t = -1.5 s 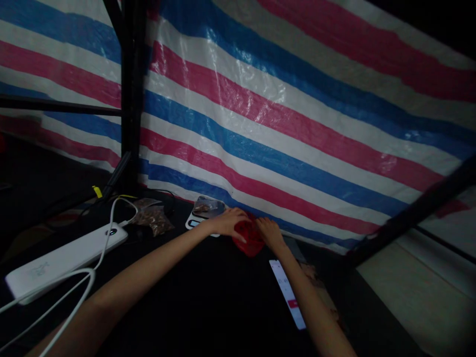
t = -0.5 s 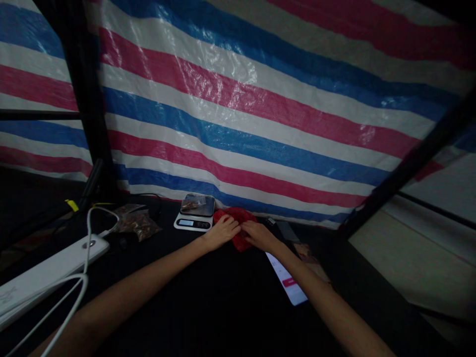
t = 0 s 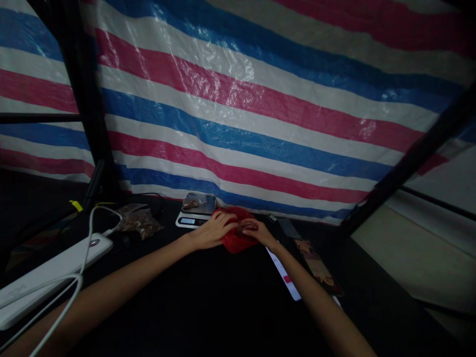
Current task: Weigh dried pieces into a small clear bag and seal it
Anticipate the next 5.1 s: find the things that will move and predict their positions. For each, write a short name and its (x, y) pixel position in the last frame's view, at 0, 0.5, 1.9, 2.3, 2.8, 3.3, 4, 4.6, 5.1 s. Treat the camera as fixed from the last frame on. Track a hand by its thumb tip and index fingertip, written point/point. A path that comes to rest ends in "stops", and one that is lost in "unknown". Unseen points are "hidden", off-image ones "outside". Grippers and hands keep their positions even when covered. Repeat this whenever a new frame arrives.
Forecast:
small clear plastic scoop cup: (245, 228) (236, 203) (216, 188) (243, 222) hidden hidden (248, 219) (233, 214) (222, 188)
left hand: (229, 240)/(239, 226) (207, 202)/(205, 185) (203, 196)/(203, 191) (215, 206)/(217, 199) (225, 240)/(229, 239) (230, 225)/(231, 224) (222, 242)/(231, 224) (203, 208)/(201, 195) (209, 205)/(214, 195)
right hand: (243, 233)/(241, 224) (234, 210)/(235, 200) (219, 191)/(213, 185) (245, 227)/(239, 219) (236, 229)/(230, 226) (235, 236)/(228, 229) (248, 223)/(246, 215) (235, 221)/(232, 210) (220, 194)/(218, 185)

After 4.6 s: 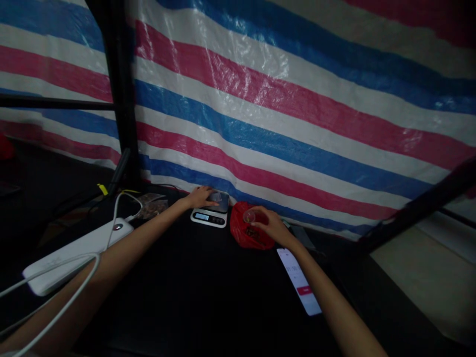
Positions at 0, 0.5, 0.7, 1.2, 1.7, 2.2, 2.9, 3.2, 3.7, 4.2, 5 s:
small clear plastic scoop cup: (250, 216) (237, 187) (226, 185) (237, 185) hidden hidden (265, 229) (264, 228) (262, 214) (234, 194) (212, 184)
left hand: (218, 205)/(217, 192) (226, 203)/(230, 194) (225, 199)/(230, 189) (221, 195)/(225, 185) (242, 239)/(249, 215) (245, 233)/(245, 232) (252, 221)/(252, 221) (249, 221)/(249, 220) (219, 199)/(222, 189) (220, 201)/(224, 194) (221, 196)/(226, 192)
right hand: (252, 224)/(249, 212) (238, 194)/(237, 184) (231, 189)/(229, 182) (247, 190)/(239, 182) (260, 227)/(255, 224) (257, 231)/(250, 225) (256, 233)/(254, 224) (257, 232)/(255, 223) (260, 217)/(258, 208) (238, 198)/(237, 189) (226, 185)/(221, 183)

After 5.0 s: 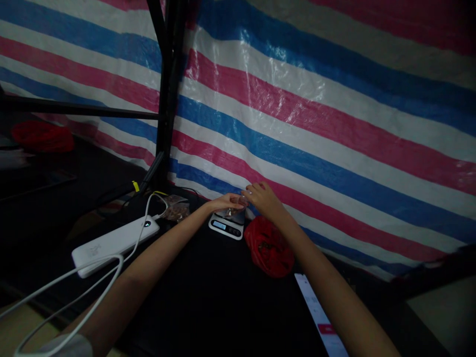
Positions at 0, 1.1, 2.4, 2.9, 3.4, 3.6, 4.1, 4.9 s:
small clear zip bag of dried pieces: (234, 208) (227, 208) (236, 212) (241, 224) (244, 257) (247, 253) (245, 251) (237, 250)
small clear plastic scoop cup: (245, 197) hidden (255, 259) (236, 279) stops
left hand: (244, 208)/(248, 204) (253, 269)/(265, 257) (238, 215)/(240, 201) (241, 213)/(243, 213) (243, 236)/(241, 237) (245, 233)/(244, 235) (240, 233)/(240, 234) (236, 229)/(235, 233)
right hand: (250, 197)/(244, 194) (275, 243)/(268, 237) (256, 267)/(253, 253) (253, 245)/(254, 231) (256, 247)/(251, 243) (261, 246)/(256, 241) (258, 246)/(253, 243) (253, 241)/(249, 242)

